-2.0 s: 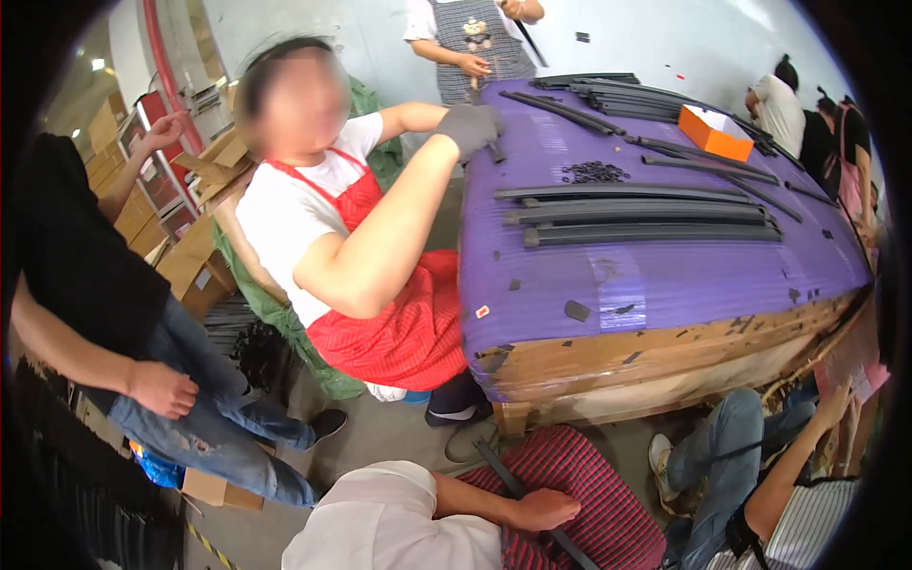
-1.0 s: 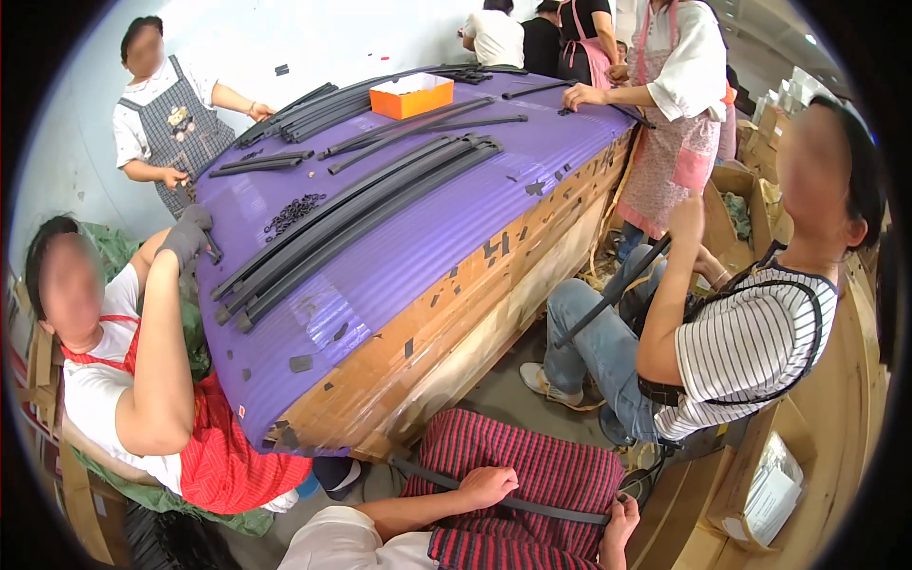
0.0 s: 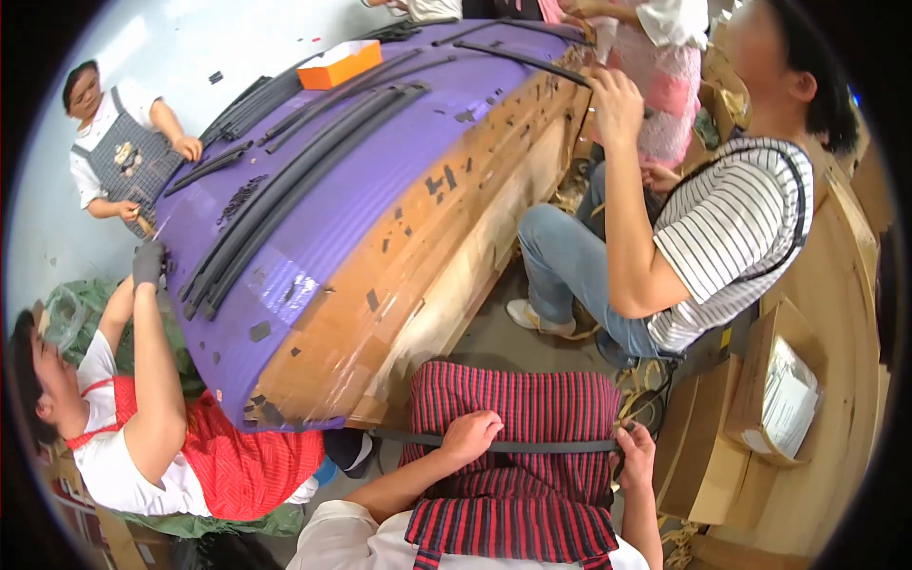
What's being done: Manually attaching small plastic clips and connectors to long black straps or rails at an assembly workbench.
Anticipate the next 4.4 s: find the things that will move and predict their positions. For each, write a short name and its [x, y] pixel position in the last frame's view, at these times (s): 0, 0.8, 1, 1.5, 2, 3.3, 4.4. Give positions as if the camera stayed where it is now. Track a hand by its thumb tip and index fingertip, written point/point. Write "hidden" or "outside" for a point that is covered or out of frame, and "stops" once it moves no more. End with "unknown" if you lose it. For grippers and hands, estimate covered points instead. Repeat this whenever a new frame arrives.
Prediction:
long black plastic rail: [499, 446] [490, 455] [484, 460] [496, 453] [588, 445] [501, 449] [500, 447]
black tape with yellow backing: [626, 425] [617, 449] [594, 482] [615, 476] [630, 466] [614, 456] [620, 446]
left hand: [501, 423]/[496, 423] [467, 432]/[464, 431] [459, 438]/[456, 435] [473, 425]/[471, 423] [596, 435]/[594, 441] [581, 453]/[580, 445] [587, 444]/[585, 438]
right hand: [621, 430]/[624, 425] [613, 451]/[609, 449] [591, 484]/[593, 473] [607, 483]/[614, 466] [614, 464]/[628, 441] [602, 455]/[615, 435] [607, 453]/[617, 438]

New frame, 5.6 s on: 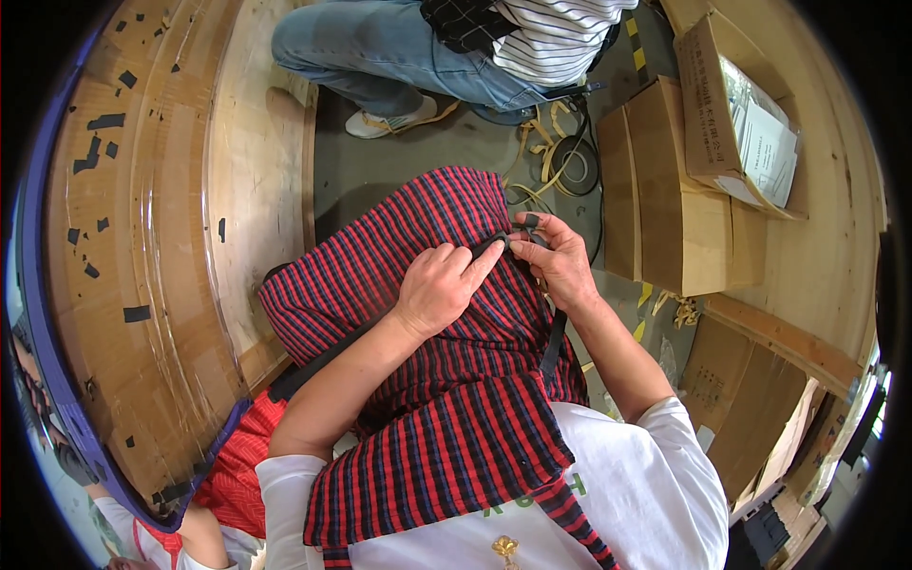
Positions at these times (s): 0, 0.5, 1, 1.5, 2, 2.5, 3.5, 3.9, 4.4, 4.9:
long black plastic rail: [370, 326] [374, 329] [359, 337] [388, 309] [394, 318] [420, 361] [399, 327] [372, 336] [383, 328] [381, 324]
black tape with yellow backing: [532, 228] [535, 233] [557, 237] [546, 217] [576, 231] [588, 254] [556, 281] [580, 275] [554, 248] [538, 233]
left hand: [473, 270]/[499, 243] [477, 273]/[503, 246] [370, 365]/[366, 322] unknown
right hand: [517, 245]/[519, 220] [520, 249]/[522, 223] [556, 246]/[557, 224] [538, 235]/[538, 214] [574, 251]/[577, 220] [568, 302]/[581, 211] [560, 315]/[552, 266] [583, 283]/[579, 278] [552, 254]/[552, 258] [536, 242]/[539, 246]

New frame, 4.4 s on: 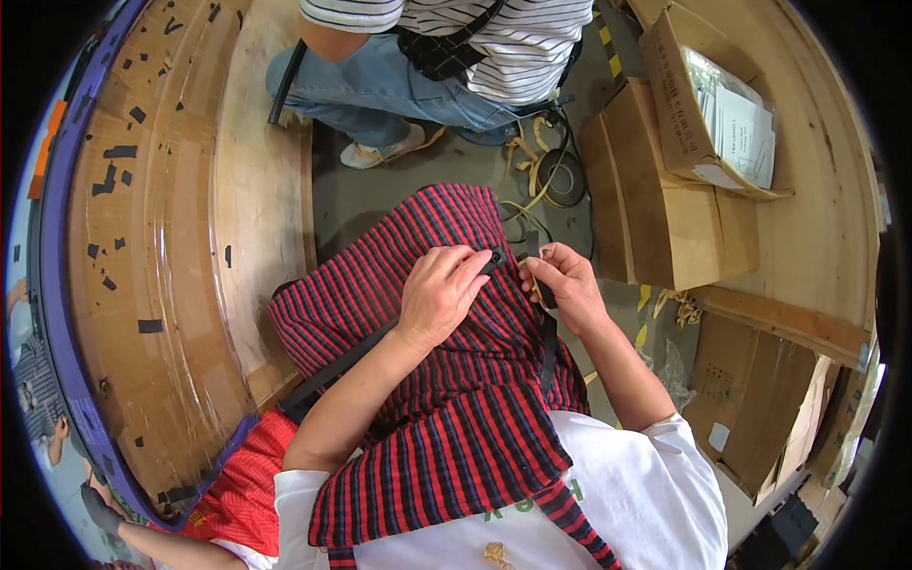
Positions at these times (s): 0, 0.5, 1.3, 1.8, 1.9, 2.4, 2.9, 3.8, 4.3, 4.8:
long black plastic rail: [378, 338] [377, 336] [371, 341] [370, 341] [364, 343] [365, 333] [473, 273] [474, 272] [377, 331] [378, 339]
black tape with yellow backing: [534, 254] [518, 241] [531, 281] [511, 278] [506, 272] [502, 263] [498, 259] stops
left hand: [485, 279]/[487, 254] [479, 277]/[495, 255] [463, 269]/[459, 257] [474, 266]/[468, 260] [481, 266]/[476, 260] [490, 255]/[482, 253] [481, 248]/[474, 246] [486, 245]/[474, 245] [481, 248]/[476, 241] [481, 277]/[484, 246]
right hand: [533, 260]/[534, 264] [517, 249]/[520, 254] [534, 292]/[538, 301] [517, 288]/[520, 299] [515, 285]/[519, 296] [511, 277]/[516, 288] [507, 269]/[512, 282] [506, 267]/[511, 280] [499, 271]/[507, 281] [497, 268]/[504, 278]

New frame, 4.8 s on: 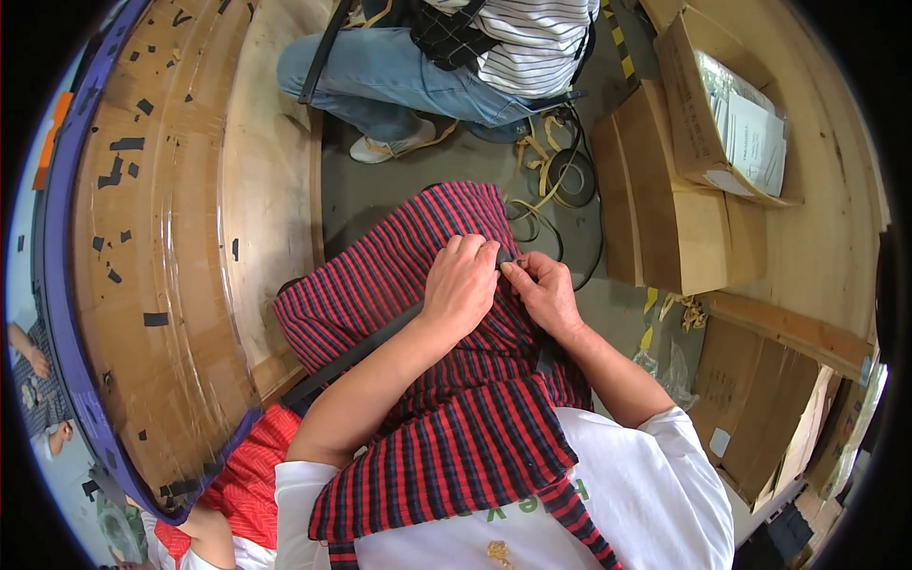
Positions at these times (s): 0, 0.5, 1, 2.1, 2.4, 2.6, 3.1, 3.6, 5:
long black plastic rail: [385, 333] [362, 346] [350, 350] [388, 325] [378, 334] [378, 338] [498, 250] [395, 307] [397, 308]
black tape with yellow backing: [503, 259] [490, 264] [485, 257] [537, 248] [543, 258] [541, 258] [532, 244] [535, 244] [526, 241]
left hand: [490, 274]/[494, 243] [491, 278]/[482, 245] [488, 272]/[475, 239] [534, 278]/[511, 249] [543, 270]/[522, 253] [543, 272]/[525, 261] [515, 261]/[516, 242] [517, 235]/[510, 267] [519, 265]/[509, 251]
right hand: [507, 265]/[513, 276] [500, 277]/[505, 273] [494, 272]/[514, 285] [556, 244]/[551, 255] [548, 249]/[550, 256] [542, 259]/[546, 259] [520, 255]/[526, 246] [510, 261]/[524, 245] [513, 248]/[525, 240]

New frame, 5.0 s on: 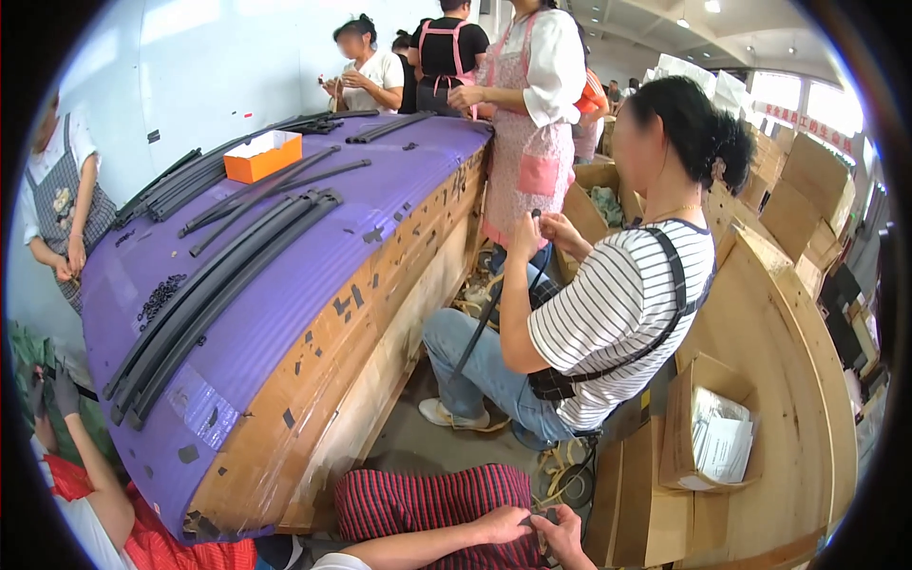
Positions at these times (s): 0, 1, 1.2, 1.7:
long black plastic rail: [428, 530] [422, 542] [400, 538] [364, 539]

